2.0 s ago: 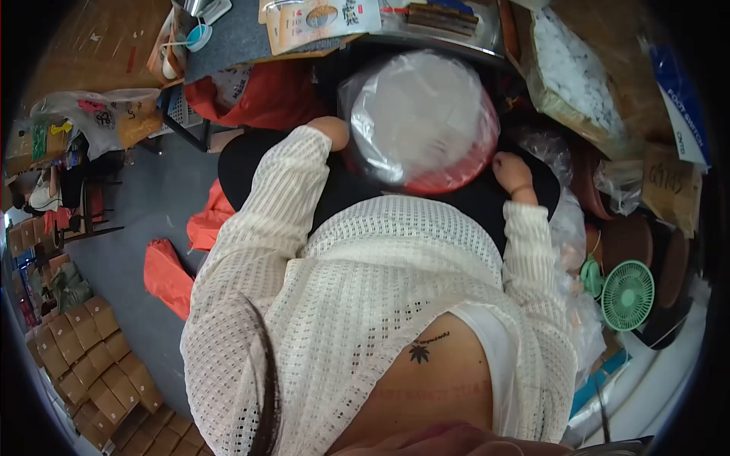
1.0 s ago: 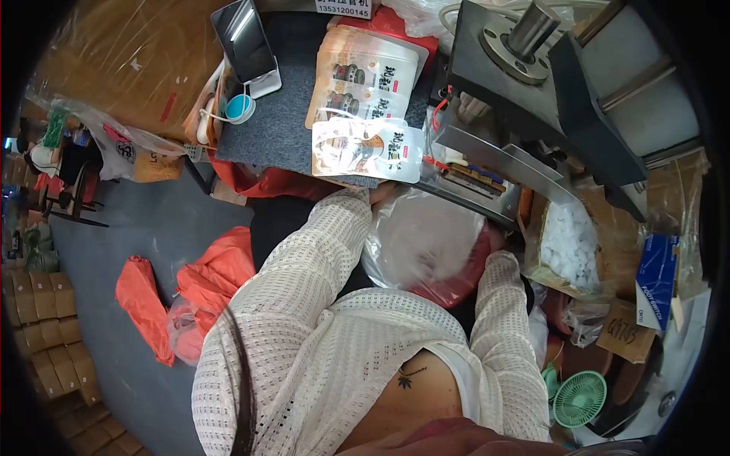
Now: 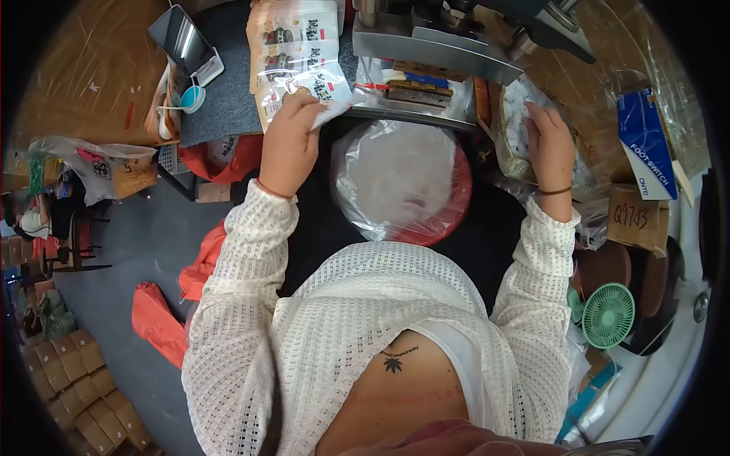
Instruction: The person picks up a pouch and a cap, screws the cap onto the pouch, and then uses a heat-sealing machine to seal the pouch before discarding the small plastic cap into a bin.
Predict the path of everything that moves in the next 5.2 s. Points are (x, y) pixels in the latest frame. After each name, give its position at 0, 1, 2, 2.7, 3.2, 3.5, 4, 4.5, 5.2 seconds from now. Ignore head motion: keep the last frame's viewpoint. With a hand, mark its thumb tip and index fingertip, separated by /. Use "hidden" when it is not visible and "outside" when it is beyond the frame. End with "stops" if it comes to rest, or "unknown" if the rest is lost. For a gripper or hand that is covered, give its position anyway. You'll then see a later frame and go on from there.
printed drink pouch: (308, 97) (439, 191) (412, 147) (421, 179) (441, 182) (435, 197) (409, 125) (313, 70) (313, 70)
white plastic spout cap: hidden (469, 149) (525, 143) (459, 158) (472, 154) (471, 153) hidden hidden hidden
left hand: (322, 120)/(325, 106) (434, 191)/(439, 194) (415, 145)/(427, 138) (427, 168)/(437, 167) (436, 190)/(437, 190) (442, 203)/(450, 199) (420, 119)/(430, 116) outside outside
right hand: (527, 120)/(528, 107) (475, 151)/(468, 139) (517, 143)/(519, 139) (458, 162)/(458, 151) (477, 154)/(475, 148) (497, 150)/(491, 134) (533, 130)/(538, 123) stops

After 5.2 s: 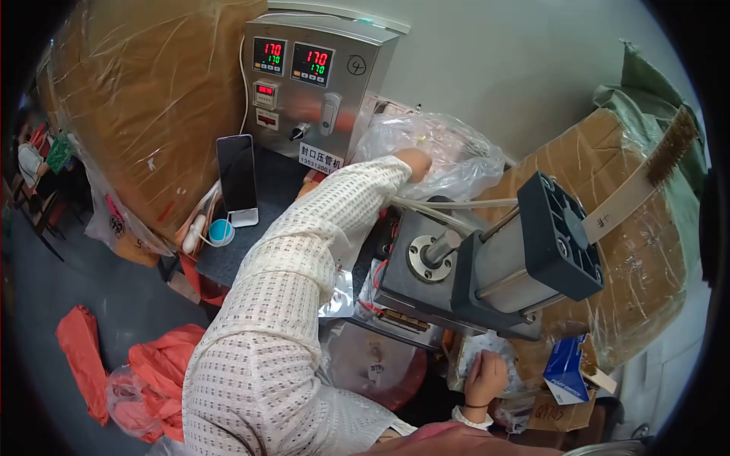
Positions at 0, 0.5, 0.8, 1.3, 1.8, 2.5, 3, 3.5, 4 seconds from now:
printed drink pouch: (338, 294) (338, 294) (338, 294) (338, 294) (338, 294) (384, 391) (391, 375) (393, 353) (393, 353)
printed drink pouch: hidden hidden hidden hidden hidden (325, 289) (325, 289) (323, 284) (330, 306)
white plastic spout cap: hidden hidden hidden hidden hidden (413, 376) (413, 333) hidden hidden
white plastic spout cap: hidden hidden hidden hidden hidden hidden hidden (452, 380) (412, 374)
bunch of printed pouches: hidden hidden hidden (389, 78) (330, 267) hidden hidden hidden hidden
clear plastic bag of pouches: (431, 150) (425, 154) (426, 152) (440, 166) hidden hidden hidden hidden hidden
left hand: (423, 174)/(423, 172) (415, 185)/(415, 184) (416, 178)/(416, 176) (372, 124)/(366, 108) (354, 352)/(343, 315) (388, 394)/(384, 388) (397, 373)/(405, 363) (343, 278)/(334, 252) (320, 312)/(336, 297)
right hand: (479, 356)/(484, 353) (480, 357)/(484, 354) (481, 356)/(484, 355) (481, 357)/(489, 352) (490, 350)/(496, 342) (415, 381)/(416, 375) (492, 366)/(486, 358) (449, 380)/(451, 370) (418, 377)/(413, 372)

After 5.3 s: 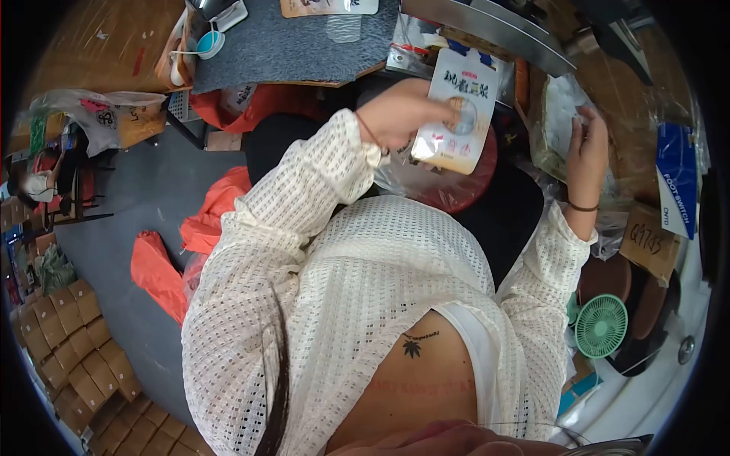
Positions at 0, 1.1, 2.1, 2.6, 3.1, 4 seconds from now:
printed drink pouch: (456, 112) (436, 96) hidden hidden hidden hidden
printed drink pouch: hidden (325, 28) (471, 171) (453, 103) stops
printed drink pouch: hidden hidden (325, 42) (325, 42) (403, 92) (426, 98)
white plastic spout cap: hidden (575, 128) (508, 120) hidden hidden hidden
white plastic spout cap: hidden hidden hidden (588, 128) (520, 124) (481, 123)
left hand: (461, 120)/(471, 112) (343, 27)/outside (472, 176)/(480, 173) (454, 89)/(450, 74) (395, 103)/(394, 93) (417, 110)/(412, 105)
right hand: (577, 118)/(582, 108) (571, 125)/(578, 119) (550, 120)/(548, 106) (581, 126)/(585, 119) (523, 128)/(520, 117) (490, 129)/(488, 119)

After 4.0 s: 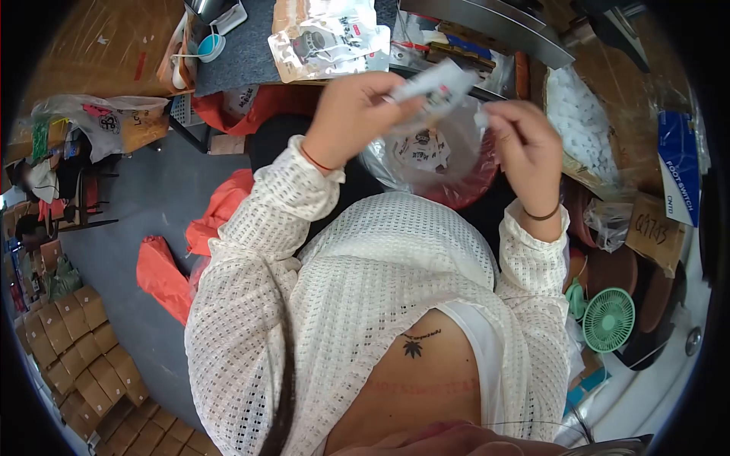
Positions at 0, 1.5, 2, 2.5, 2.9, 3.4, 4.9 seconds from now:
printed drink pouch: (428, 93) (455, 98) (455, 98) hidden hidden hidden hidden
printed drink pouch: (325, 48) (326, 48) (393, 84) (472, 175) (480, 178) (458, 99) (402, 153)
printed drink pouch: hidden hidden (341, 61) (341, 61) (341, 61) (341, 61) (385, 78)
white plastic spout cap: hidden (539, 138) (498, 134) (511, 130) (524, 133) hidden hidden
left hand: (419, 106)/(414, 101) (394, 45)/(343, 10) (387, 91)/(384, 87) (476, 169)/(479, 173) (486, 177)/(491, 179) (460, 85)/(460, 79) (366, 104)/(372, 91)
right hand: (492, 122)/(490, 112) (542, 137)/(539, 121) (507, 135)/(501, 123) (520, 121)/(515, 118) (541, 124)/(536, 112) (562, 122)/(573, 110) (532, 138)/(530, 128)

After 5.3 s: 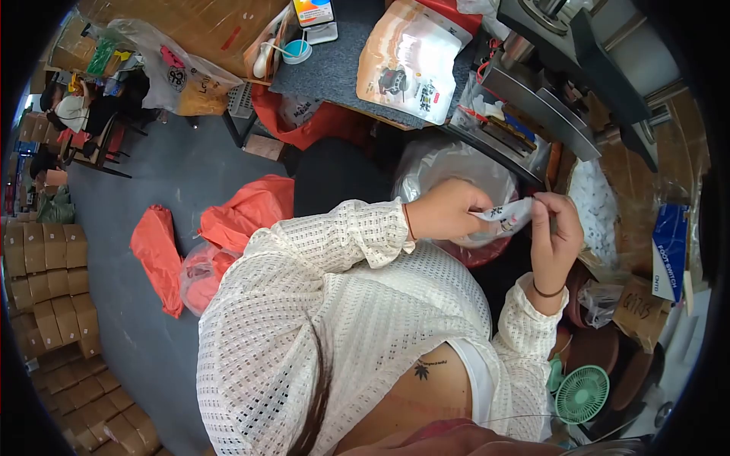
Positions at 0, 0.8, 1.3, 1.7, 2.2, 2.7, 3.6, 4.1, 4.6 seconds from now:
printed drink pouch: (500, 219) (499, 210) (501, 170) (501, 170) (501, 170) (501, 170) (501, 170) hidden hidden
printed drink pouch: (405, 85) (405, 85) (405, 85) (460, 154) (507, 218) (501, 235) (497, 242) (486, 183) (477, 207)
white plastic spout cap: (533, 204) (526, 165) hidden hidden hidden hidden hidden hidden hidden
white plastic spout cap: hidden hidden hidden (578, 201) (559, 197) (550, 201) (550, 205) (525, 136) (515, 160)
left hand: (490, 229)/(485, 223) (500, 217)/(509, 213) (450, 102)/(444, 70) (452, 156)/(452, 155) (501, 218)/(503, 217) (512, 229)/(509, 233) (512, 237)/(511, 240) (505, 171)/(510, 171) (495, 188)/(500, 191)
right hand: (537, 203)/(538, 199) (585, 213)/(600, 200) (585, 202)/(591, 195) (574, 207)/(578, 197) (566, 193)/(563, 189) (553, 201)/(554, 200) (553, 202)/(553, 200) (550, 207)/(552, 206) (584, 212)/(603, 198)

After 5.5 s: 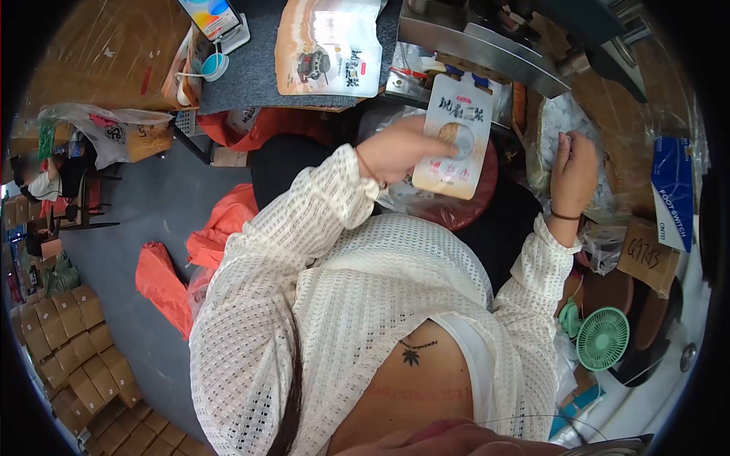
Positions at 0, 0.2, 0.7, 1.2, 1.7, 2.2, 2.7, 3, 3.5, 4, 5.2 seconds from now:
printed drink pouch: (453, 137) (457, 127) (422, 165) (422, 165) (422, 165) (422, 165) (422, 165) (422, 165) (422, 165) (422, 165) hidden
printed drink pouch: hidden hidden hidden hidden hidden hidden hidden hidden hidden (333, 66) (461, 194)
bunch of printed pouches: hidden hidden hidden hidden hidden hidden hidden outside outside (317, 43) (315, 70)
left hand: (459, 150)/(470, 141) (460, 136)/(470, 128) outside outside outside outside outside outside (148, 82)/(162, 63) (359, 58)/(347, 14) (464, 194)/(467, 194)
right hand: (561, 135)/(570, 133) (565, 137)/(574, 132) (572, 143)/(579, 127) (571, 143)/(576, 128) (571, 140)/(573, 129) (571, 143)/(573, 130) (569, 143)/(573, 131) (567, 144)/(571, 132) (570, 141)/(576, 128) (572, 140)/(577, 127) (505, 150)/(501, 137)

